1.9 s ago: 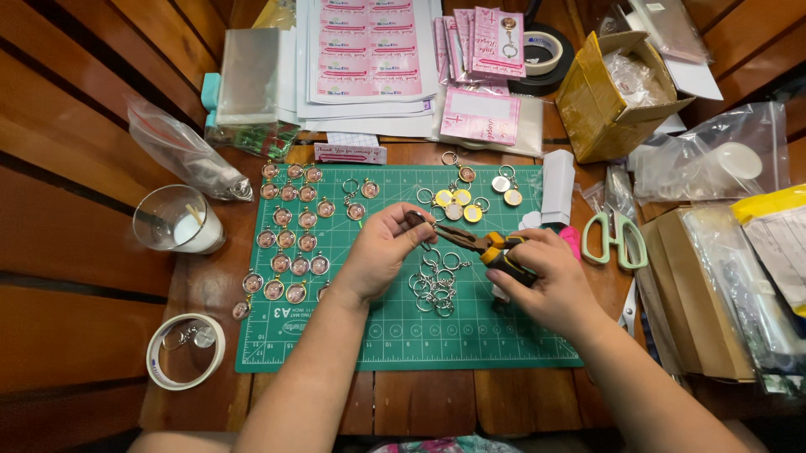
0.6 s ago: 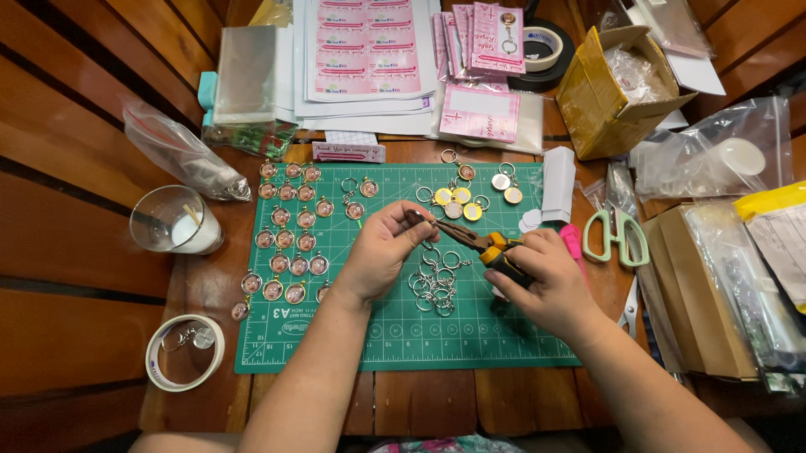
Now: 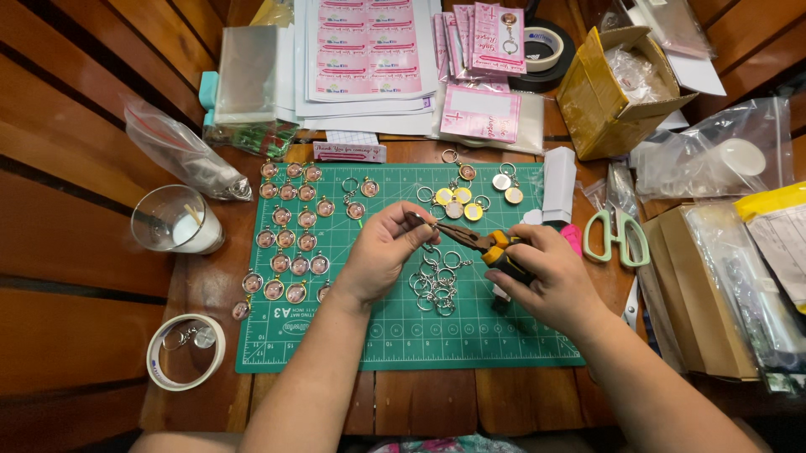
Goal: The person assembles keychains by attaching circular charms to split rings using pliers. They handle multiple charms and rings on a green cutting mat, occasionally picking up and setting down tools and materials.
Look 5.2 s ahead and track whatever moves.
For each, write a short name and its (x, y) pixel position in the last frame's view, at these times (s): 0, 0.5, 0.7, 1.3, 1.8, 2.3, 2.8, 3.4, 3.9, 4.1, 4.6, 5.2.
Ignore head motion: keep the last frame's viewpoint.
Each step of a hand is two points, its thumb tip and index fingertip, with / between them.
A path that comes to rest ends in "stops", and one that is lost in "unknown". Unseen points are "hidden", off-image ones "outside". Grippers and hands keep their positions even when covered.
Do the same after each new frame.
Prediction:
yellow and black pliers: (496, 248) (501, 245) (502, 243) (496, 245) (496, 245) (501, 249) (501, 248) (503, 250) (505, 250) (505, 252) (506, 245) (513, 248)
left hand: (433, 228)/(434, 219) (434, 228)/(435, 218) (434, 228)/(436, 219) (430, 226)/(432, 218) (428, 229)/(430, 222) (433, 231)/(434, 224) (434, 231)/(436, 224) (436, 235)/(435, 229) (438, 235)/(436, 229) (436, 237)/(436, 230) (434, 231)/(438, 223) (441, 243)/(441, 234)
right hand: (491, 273)/(501, 260) (509, 252)/(509, 232) (517, 248)/(510, 227) (501, 262)/(513, 240) (491, 267)/(510, 266) (493, 270)/(519, 268) (496, 271)/(519, 270) (498, 271)/(520, 271) (498, 270)/(516, 264) (497, 275)/(517, 267) (501, 269)/(521, 260) (510, 270)/(528, 265)

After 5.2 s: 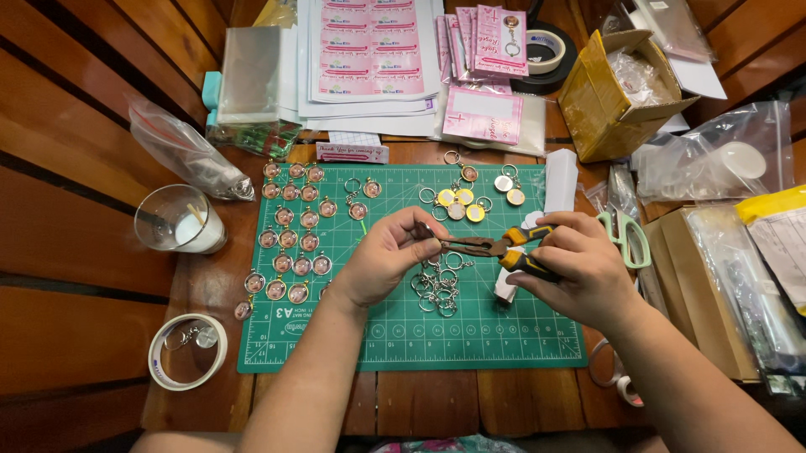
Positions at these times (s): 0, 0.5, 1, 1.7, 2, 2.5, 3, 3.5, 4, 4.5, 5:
left hand: (443, 242)/(443, 233) (442, 239)/(441, 227) (442, 239)/(440, 229) (441, 238)/(440, 229) (442, 234)/(443, 225) (436, 222)/(438, 222) (442, 239)/(443, 245) (446, 245)/(444, 251) (446, 246)/(444, 252) (445, 243)/(445, 248) (447, 252)/(443, 254)
right hand: (511, 270)/(529, 265) (508, 268)/(528, 262) (509, 268)/(528, 262) (508, 270)/(527, 262) (504, 270)/(523, 262) (507, 270)/(520, 263) (513, 265)/(538, 263) (515, 264)/(538, 261) stops

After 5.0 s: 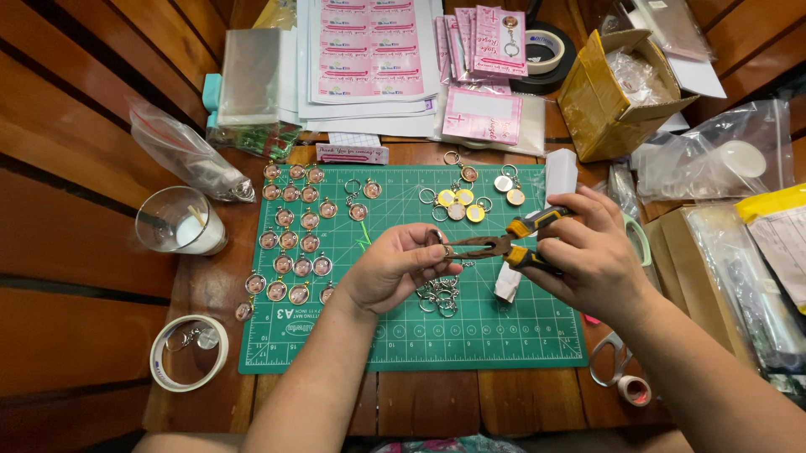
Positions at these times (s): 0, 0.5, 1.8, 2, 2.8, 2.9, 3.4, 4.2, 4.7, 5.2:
yellow and black pliers: (518, 243) (515, 246) (499, 220) (497, 222) (581, 250) (572, 253) (605, 241) (587, 250) (590, 254) (591, 257)
round photo charm with keyring attached: (437, 240) (434, 241) (443, 229) (450, 232) (555, 335) (559, 336) (548, 331) stops
small folded white packet: (509, 279) (509, 279) (509, 279) (509, 279) (509, 279) (509, 279) (515, 259) (500, 256) (494, 268) (489, 269)
left hand: (446, 250)/(443, 253) (444, 249)/(442, 252) (455, 224)/(458, 222) (464, 228)/(467, 223) (564, 343)/(553, 331) (562, 345)/(550, 333) (530, 291)/(522, 272) (505, 283)/(504, 266) (472, 272)/(478, 255) (472, 276)/(478, 267)
right hand: (517, 263)/(543, 258) (519, 259)/(548, 262) (456, 248)/(470, 237) (468, 250)/(477, 246) (588, 296)/(585, 291) (582, 294)/(589, 298) (606, 249)/(594, 275) (585, 275)/(596, 264) (581, 271)/(597, 260) (491, 259)/(481, 250)

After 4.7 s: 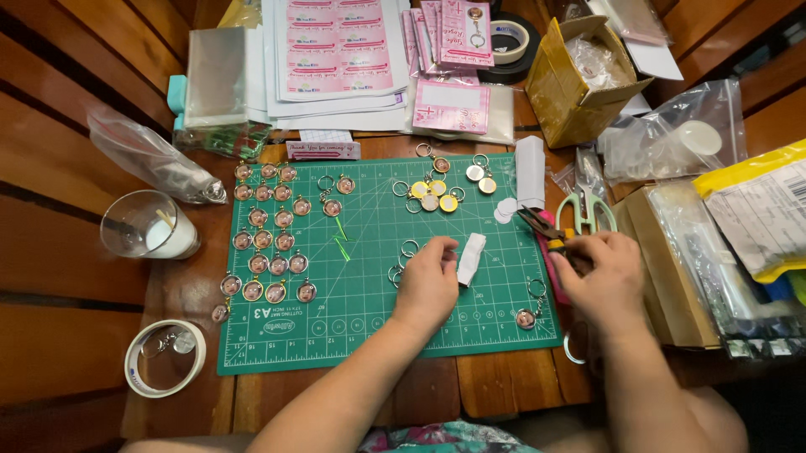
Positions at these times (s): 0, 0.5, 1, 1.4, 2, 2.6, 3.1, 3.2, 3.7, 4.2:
small folded white packet: (471, 259) (465, 260) (468, 252) (472, 256) (462, 249) (461, 249) (454, 249) (451, 250) (447, 261) (447, 261)
left hand: (449, 265)/(454, 247) (449, 269)/(454, 259) (473, 280)/(473, 266) (463, 271)/(473, 256) (454, 261)/(459, 246) (441, 267)/(444, 246) (331, 278)/(325, 266) (342, 275)/(337, 263) (399, 255)/(398, 248) (401, 253)/(398, 245)
right hand: (555, 258)/(570, 246) (467, 251)/(457, 242) (478, 256)/(471, 242) (486, 255)/(476, 235) (484, 245)/(470, 235) (473, 250)/(473, 242) (474, 249)/(478, 244) (473, 246)/(479, 245) (480, 231)/(484, 231) (483, 237)/(475, 229)

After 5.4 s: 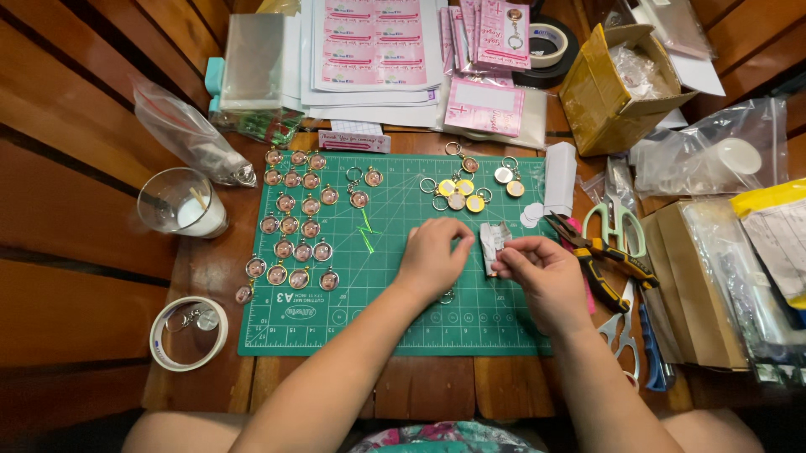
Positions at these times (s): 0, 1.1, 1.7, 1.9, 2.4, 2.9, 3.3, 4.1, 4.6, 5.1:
round photo charm: (329, 281) (329, 281) (329, 281) (329, 281) (329, 281) (329, 278) (338, 275) (451, 242) (448, 246) (458, 263)
silver split ring with chain: hidden (447, 247) (450, 253) (454, 259) (456, 257) (458, 255) (451, 263) (463, 243) (461, 246) (470, 265)
left hand: (470, 242)/(469, 241) (452, 226)/(457, 224) (457, 239)/(457, 240) (464, 241)/(463, 240) (452, 258)/(446, 250) (334, 284)/(324, 274) (346, 278)/(337, 282) (451, 233)/(458, 220) (452, 237)/(458, 221) (468, 268)/(477, 238)
right hand: (506, 251)/(506, 241) (461, 230)/(463, 223) (466, 239)/(463, 231) (470, 241)/(470, 236) (480, 233)/(482, 228) (464, 244)/(469, 238) (461, 250)/(464, 245) (472, 237)/(475, 231) (468, 235)/(469, 230) (483, 261)/(480, 269)

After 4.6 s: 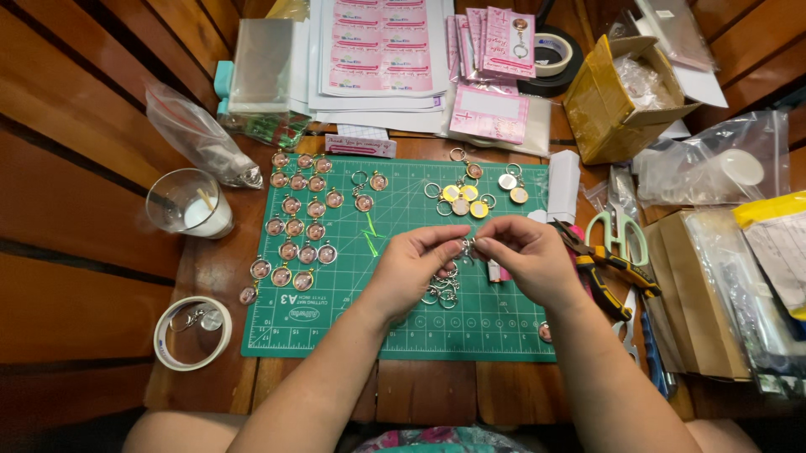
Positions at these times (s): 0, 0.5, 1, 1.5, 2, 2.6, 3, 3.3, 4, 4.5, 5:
round photo charm: (453, 252) (463, 270) hidden hidden hidden hidden hidden hidden hidden hidden hidden
silver split ring with chain: (467, 252) (476, 271) (452, 277) (447, 277) (449, 280) (451, 283) (448, 273) (446, 269) (449, 253) (442, 251) (443, 248)
left hand: (458, 243)/(465, 227) (474, 274)/(483, 245) (480, 279)/(478, 268) (472, 267)/(473, 271) (465, 260)/(467, 270) (468, 264)/(460, 236) (462, 247)/(461, 230) (452, 239)/(451, 230) (450, 236)/(450, 230) (441, 233)/(441, 228) (439, 233)/(440, 228)
right hand: (474, 242)/(475, 236) (488, 267)/(486, 275) (485, 268)/(483, 269) (482, 265)/(481, 263) (474, 266)/(472, 259) (470, 251)/(471, 249) (464, 233)/(474, 237) (456, 236)/(465, 235) (479, 234)/(475, 219) (601, 287)/(625, 275) (591, 283)/(604, 273)

